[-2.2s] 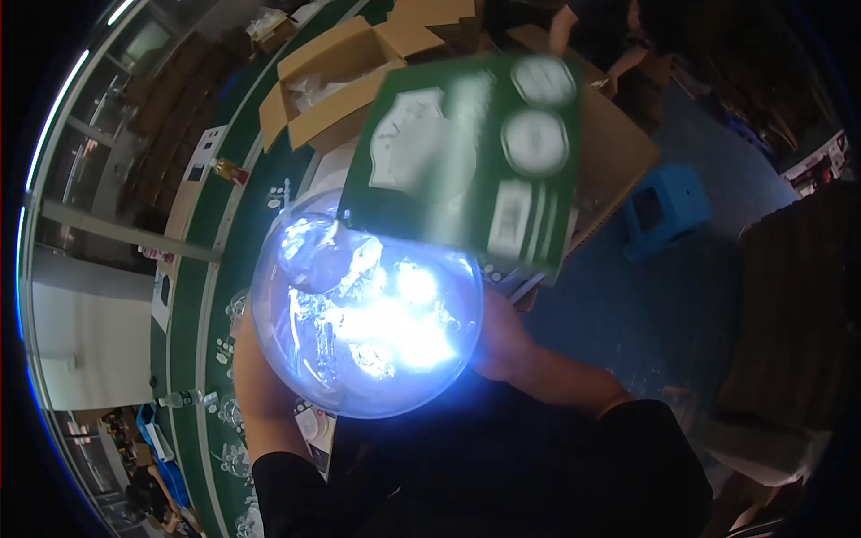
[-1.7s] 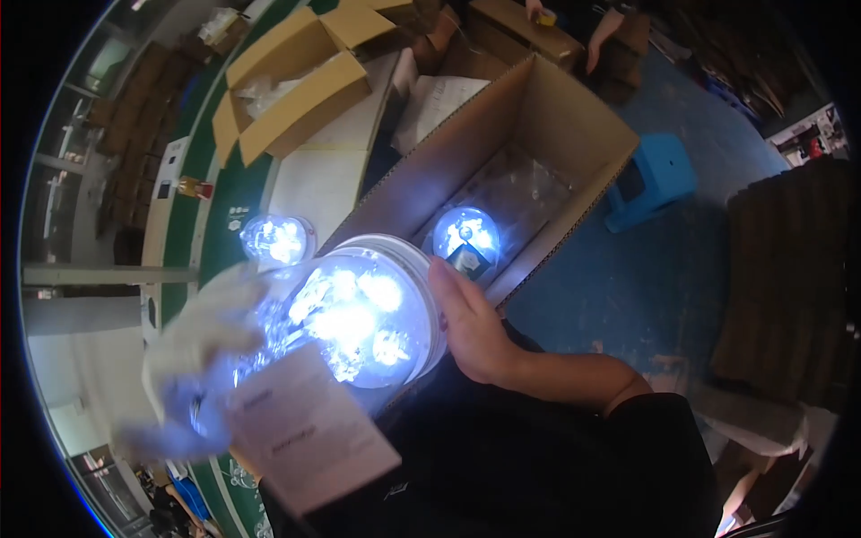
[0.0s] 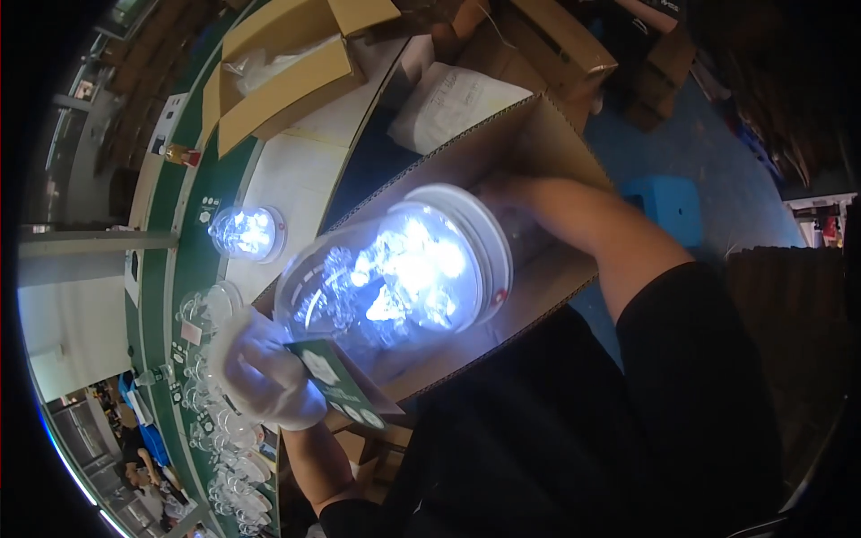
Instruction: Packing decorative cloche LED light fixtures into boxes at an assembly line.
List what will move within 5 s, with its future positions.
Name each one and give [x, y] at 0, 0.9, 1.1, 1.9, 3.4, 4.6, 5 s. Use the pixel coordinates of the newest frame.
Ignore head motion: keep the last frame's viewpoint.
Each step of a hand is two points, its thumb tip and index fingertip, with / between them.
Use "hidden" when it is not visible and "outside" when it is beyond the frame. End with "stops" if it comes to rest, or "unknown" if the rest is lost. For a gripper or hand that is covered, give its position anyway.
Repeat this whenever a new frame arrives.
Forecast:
clear LED cloche with green tag: [397, 276] [476, 256] [491, 240] [487, 220] [498, 204] [483, 212] [483, 212]
long open cardboard box: [498, 242] [498, 242] [498, 242] [498, 242] [498, 242] [411, 272] [413, 281]
left hand: [259, 340]/[233, 313] [438, 272]/[480, 242] [472, 251]/[501, 230] [493, 197]/[490, 186] [501, 215]/[497, 203] [409, 310]/[403, 288] [250, 331]/[230, 305]
right hand: [480, 209]/[479, 199] [470, 192]/[470, 187] [477, 193]/[474, 196] [489, 174]/[512, 165] [561, 182]/[542, 160] [569, 155]/[556, 141] [588, 139]/[576, 114]

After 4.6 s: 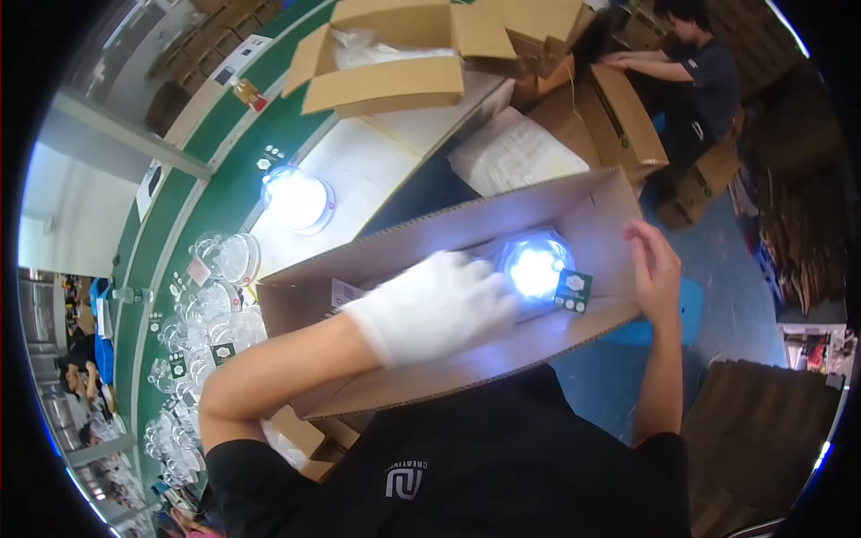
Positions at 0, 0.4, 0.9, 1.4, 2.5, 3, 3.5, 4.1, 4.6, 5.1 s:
clear LED cloche with green tag: [535, 268] [535, 268] [535, 268] [535, 268] [535, 268] [527, 258] [517, 256] [528, 250] stops
long open cardboard box: [457, 289] [459, 298] [474, 298] [433, 349] [461, 299] stops
left hand: [485, 319]/[487, 299] [290, 285]/[279, 252] [254, 321]/[235, 303] [257, 346]/[251, 344] [499, 263]/[503, 253] [555, 257]/[546, 241] [513, 259]/[519, 247] [523, 253]/[526, 238] [531, 244]/[536, 232] [531, 248]/[537, 239]
right hand: [638, 239]/[632, 225] [655, 231]/[654, 209] [651, 230]/[645, 214] [652, 192]/[643, 179] [619, 214]/[613, 196] [564, 205]/[565, 202] [581, 260]/[576, 253] [592, 262]/[580, 257] [583, 267]/[565, 264] [584, 265]/[560, 262]

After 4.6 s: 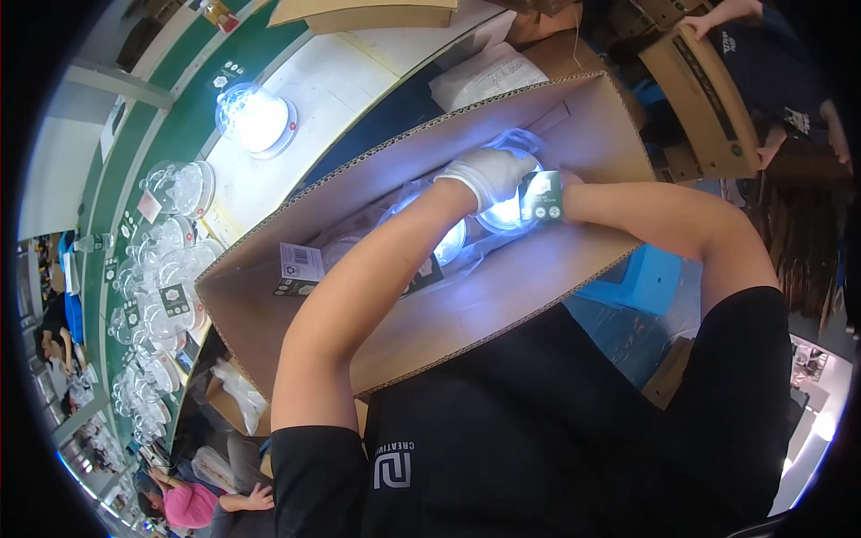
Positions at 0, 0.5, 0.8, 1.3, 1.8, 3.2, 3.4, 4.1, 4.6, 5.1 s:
long open cardboard box: [430, 242] [430, 242] [430, 242] [486, 205] [471, 206] [433, 231] stops
clear plastic bag: hidden hidden hidden hidden hidden outside outside outside outside [349, 98]
left hand: [513, 184]/[520, 171] [513, 188]/[521, 178] [529, 190]/[537, 188] [538, 205]/[526, 187] [544, 203]/[540, 172] [471, 208]/[453, 185] [395, 156]/[385, 143] [390, 182]/[371, 135] [232, 15]/outside [101, 258]/[85, 215]
right hand: [566, 218]/[546, 211] [568, 216]/[541, 209] [584, 219]/[563, 209] [625, 137]/[627, 106] [613, 139]/[604, 119] outside outside outside outside outside

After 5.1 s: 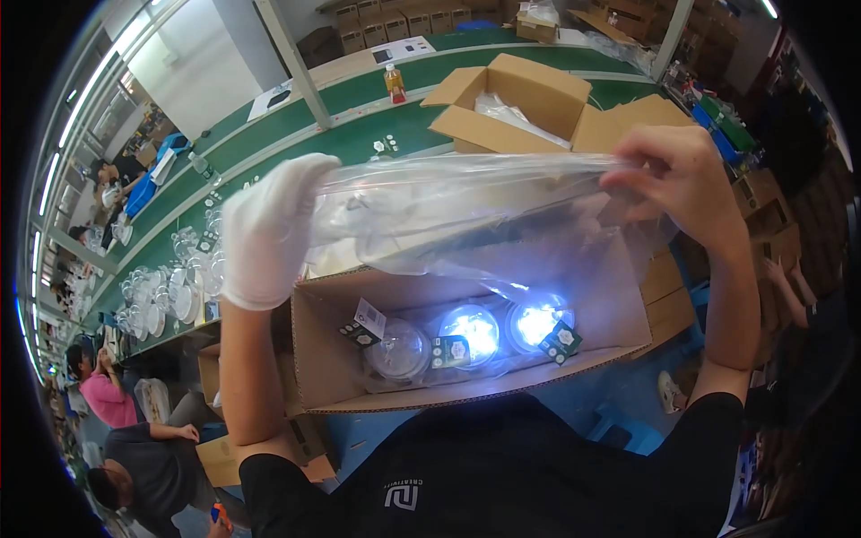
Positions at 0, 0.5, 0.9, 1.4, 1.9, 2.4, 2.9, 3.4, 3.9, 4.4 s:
clear plastic bag: [471, 215] [449, 293] [395, 257] [326, 214] [315, 223] [356, 265] [450, 294] [455, 329] [465, 337] [450, 333]
left hand: [313, 190]/[330, 168] [298, 307]/[308, 298] [275, 309]/[281, 295] [340, 254]/[324, 262] [331, 272]/[314, 278] [388, 350]/[391, 339] [385, 378]/[411, 372] [408, 363]/[403, 333] [392, 371]/[376, 319] [319, 351]/[307, 322]
right hand: [617, 180]/[623, 166] [668, 224]/[659, 224] [659, 245]/[641, 219] [392, 338]/[394, 314] [383, 355]/[361, 344] [502, 313]/[470, 255] [586, 300]/[565, 286] [563, 339]/[545, 301] [577, 345]/[568, 295] [494, 423]/[472, 378]

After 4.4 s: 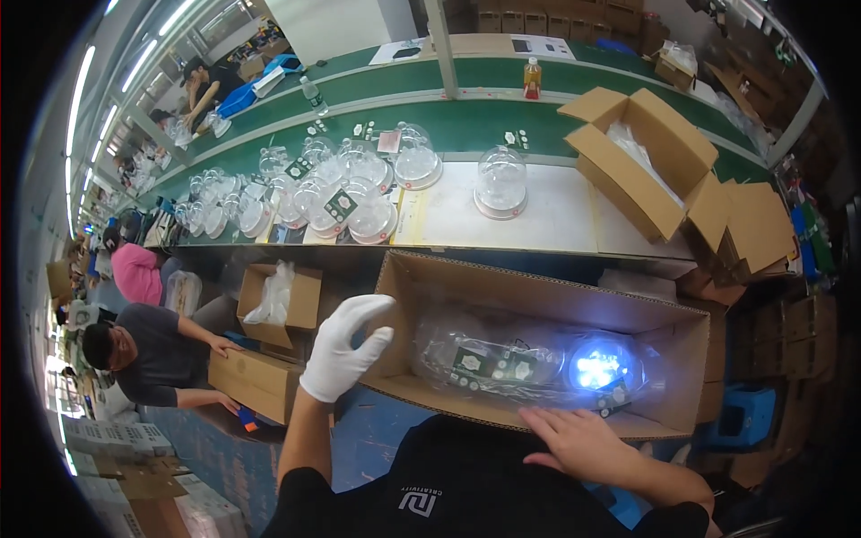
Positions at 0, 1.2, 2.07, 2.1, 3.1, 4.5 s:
clear LED cloche with green tag: [600, 367] [708, 407] hidden hidden hidden hidden
long open cardboard box: [535, 350] [692, 399] [708, 388] [707, 392] [708, 374] [703, 355]
clear plastic bag: [525, 360] [703, 389] hidden hidden hidden hidden
left hand: [394, 337]/[392, 304] [538, 411]/[541, 379] [489, 452]/[485, 436] [490, 453]/[485, 439] [476, 468]/[468, 461] [357, 308]/[360, 301]
right hand: [529, 458]/[529, 410] [720, 444]/[723, 436] [723, 411]/[727, 405] [720, 412]/[724, 407] [657, 401]/[659, 394] [510, 243]/[542, 220]

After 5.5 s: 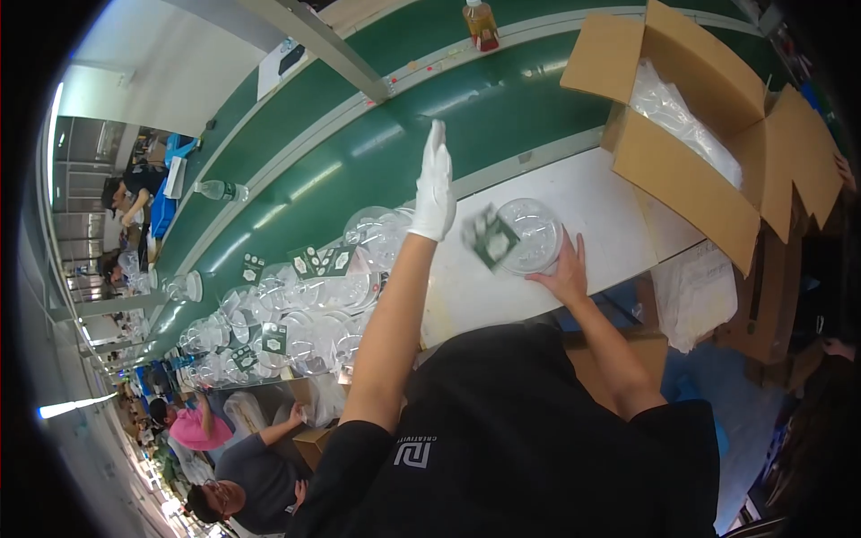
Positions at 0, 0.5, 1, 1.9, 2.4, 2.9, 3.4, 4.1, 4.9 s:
left hand: [475, 171]/[471, 154] [436, 156]/[443, 134] [489, 236]/[490, 236] [466, 197]/[477, 171] [490, 171]/[489, 148] [512, 161]/[506, 130] [495, 165]/[504, 139] [489, 226]/[489, 206] [450, 198]/[447, 240]
right hand: [528, 278]/[561, 223] [527, 280]/[556, 223] [528, 279]/[558, 223] [528, 276]/[553, 233] [530, 276]/[552, 238] [538, 276]/[557, 226] [537, 274]/[557, 225] [543, 258]/[559, 220] unknown

